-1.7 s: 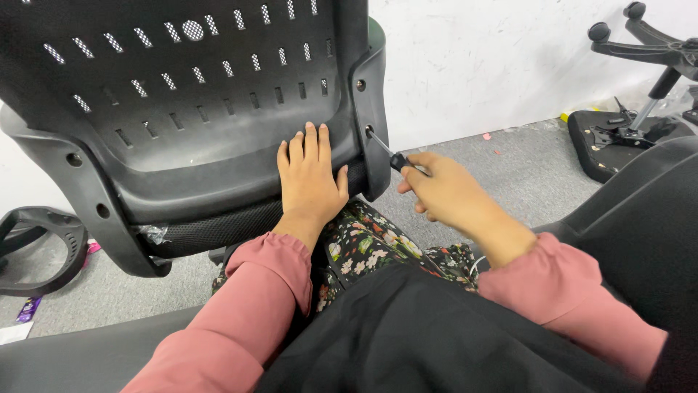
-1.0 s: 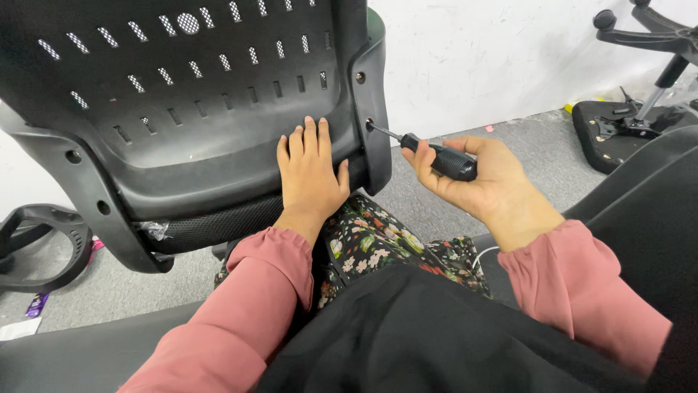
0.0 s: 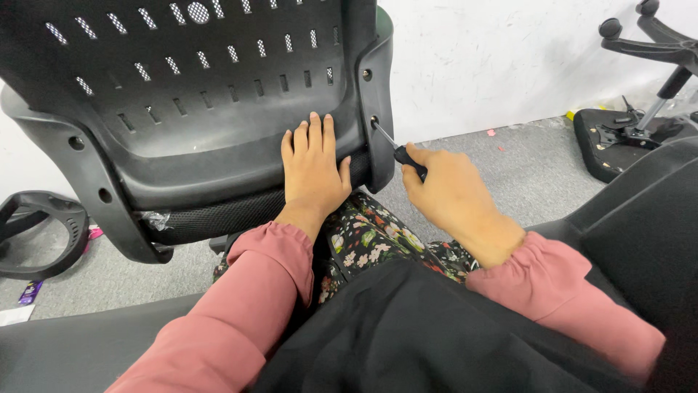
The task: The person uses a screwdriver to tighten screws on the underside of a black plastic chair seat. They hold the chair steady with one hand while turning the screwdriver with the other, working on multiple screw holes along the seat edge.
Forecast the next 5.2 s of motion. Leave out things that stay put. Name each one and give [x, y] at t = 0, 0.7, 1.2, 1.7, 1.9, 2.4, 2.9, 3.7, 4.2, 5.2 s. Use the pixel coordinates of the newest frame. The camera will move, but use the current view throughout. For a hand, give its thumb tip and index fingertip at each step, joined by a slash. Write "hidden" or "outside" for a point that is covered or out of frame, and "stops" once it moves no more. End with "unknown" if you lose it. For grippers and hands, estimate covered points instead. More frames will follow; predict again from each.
black-handled screwdriver: [405, 157] [401, 152] [418, 151] [414, 144] [408, 151] [408, 150] [423, 149] [422, 156] [410, 152] [418, 156]
left hand: [345, 161]/[325, 116] [381, 132]/[375, 155] [392, 126]/[392, 135] [346, 168]/[324, 114] [346, 169]/[323, 117] stops
right hand: [403, 166]/[408, 144] [393, 160]/[403, 137] [437, 134]/[405, 148] [429, 139]/[415, 152] [416, 154]/[414, 161] [421, 179]/[417, 135] [445, 142]/[418, 157] [457, 141]/[432, 155] [418, 163]/[416, 151] [434, 157]/[424, 161]

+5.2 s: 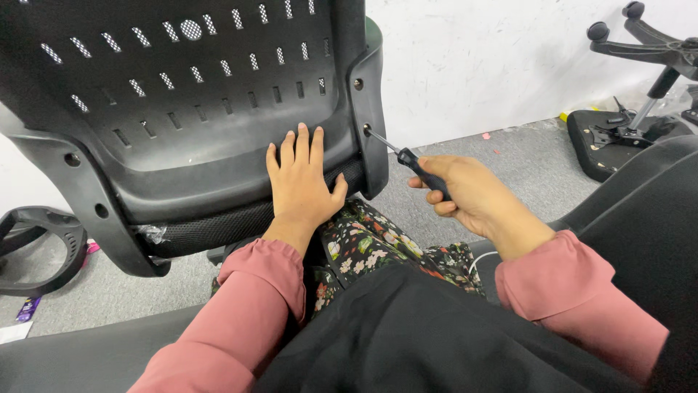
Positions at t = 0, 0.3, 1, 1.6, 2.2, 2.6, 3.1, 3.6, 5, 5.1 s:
black-handled screwdriver: [411, 163] [407, 168] [411, 166] [407, 174] [415, 172] [405, 178] [402, 177] [397, 168] stops
right hand: [427, 163]/[418, 167] [411, 189]/[418, 158] [416, 189]/[418, 164] [414, 185]/[412, 169] [419, 178]/[415, 189] [412, 182]/[409, 192] [408, 179]/[404, 191] [402, 194]/[411, 158] [429, 164]/[400, 181] [417, 170]/[400, 184]

